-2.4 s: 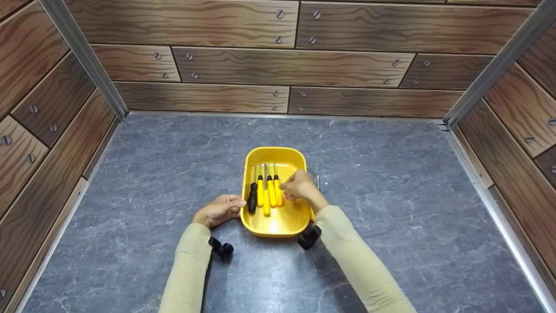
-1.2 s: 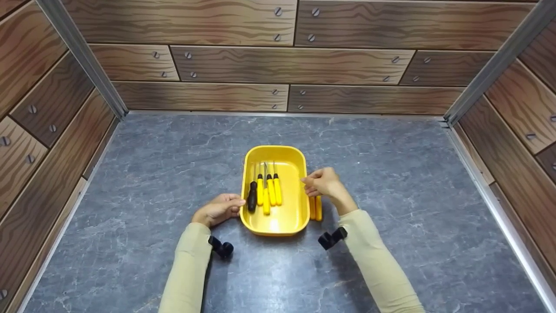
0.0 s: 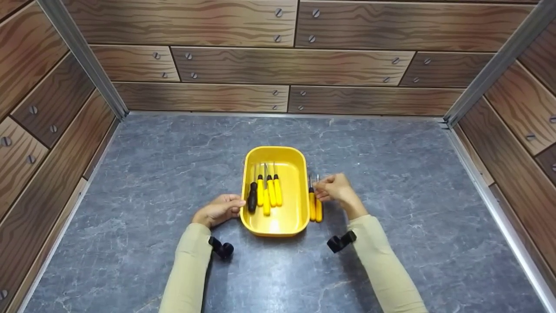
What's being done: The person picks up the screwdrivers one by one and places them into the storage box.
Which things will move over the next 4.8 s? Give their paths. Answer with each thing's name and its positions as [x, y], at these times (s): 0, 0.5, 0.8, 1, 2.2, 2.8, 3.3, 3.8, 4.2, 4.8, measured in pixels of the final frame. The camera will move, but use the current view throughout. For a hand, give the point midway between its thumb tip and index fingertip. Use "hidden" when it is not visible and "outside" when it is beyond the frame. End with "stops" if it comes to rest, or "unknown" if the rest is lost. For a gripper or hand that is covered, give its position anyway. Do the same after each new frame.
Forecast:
right hand: [321, 190] [326, 195] [329, 200] [329, 202] [324, 207] [327, 206] [329, 204] [330, 204] [330, 203] [328, 198]

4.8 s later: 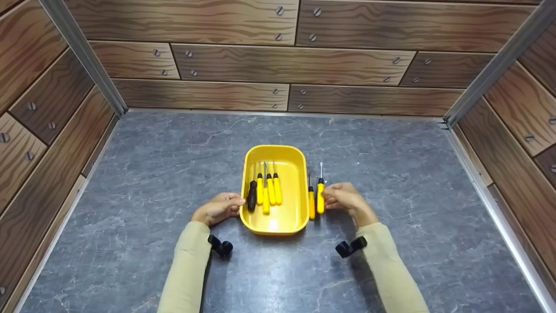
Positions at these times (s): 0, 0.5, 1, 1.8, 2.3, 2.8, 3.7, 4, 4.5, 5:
yellow-handled screwdriver with black collar: [321, 191] [316, 188] [312, 186] [302, 183] [296, 183] [290, 184] [288, 182] [286, 182] [285, 183] [283, 186]
right hand: [328, 198] [324, 195] [321, 193] [311, 190] [305, 190] [299, 191] [301, 190] [300, 187] stops

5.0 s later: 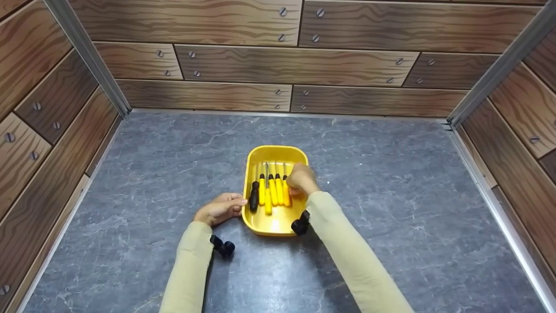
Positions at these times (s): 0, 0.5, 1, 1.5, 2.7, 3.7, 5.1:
yellow-handled screwdriver with black collar: [286, 187] [288, 189] [298, 191] stops
right hand: [301, 186] [300, 186] [299, 185] [299, 189] [309, 187] [320, 188] [324, 203]

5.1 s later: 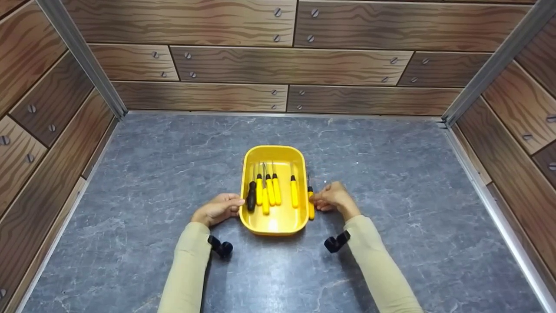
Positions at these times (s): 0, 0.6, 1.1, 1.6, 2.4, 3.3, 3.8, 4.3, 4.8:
yellow-handled screwdriver with black collar: [311, 198] [311, 198] [311, 198] [312, 198] [314, 199] [313, 197] [315, 194] [315, 189] [314, 185]

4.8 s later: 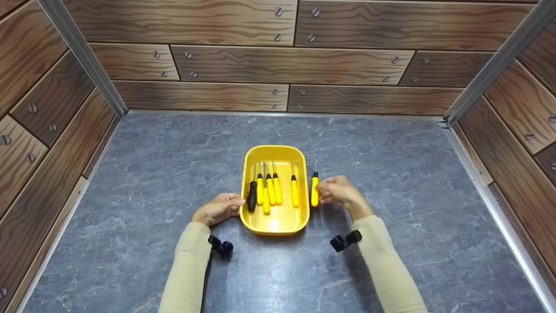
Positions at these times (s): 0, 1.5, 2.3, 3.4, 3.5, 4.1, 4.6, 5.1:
yellow-handled screwdriver with black collar: [314, 185] [301, 180] [294, 181] [287, 183] [286, 183] [285, 185] stops
right hand: [322, 192] [309, 188] [302, 190] [297, 191] [296, 190] [297, 179] [298, 182] [298, 188]

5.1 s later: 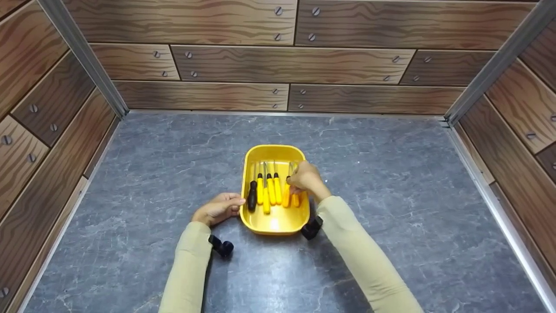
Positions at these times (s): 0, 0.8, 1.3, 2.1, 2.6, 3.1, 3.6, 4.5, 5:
right hand: [298, 187] [304, 185] [312, 184] [318, 188] [321, 193] [318, 198] [318, 203] stops

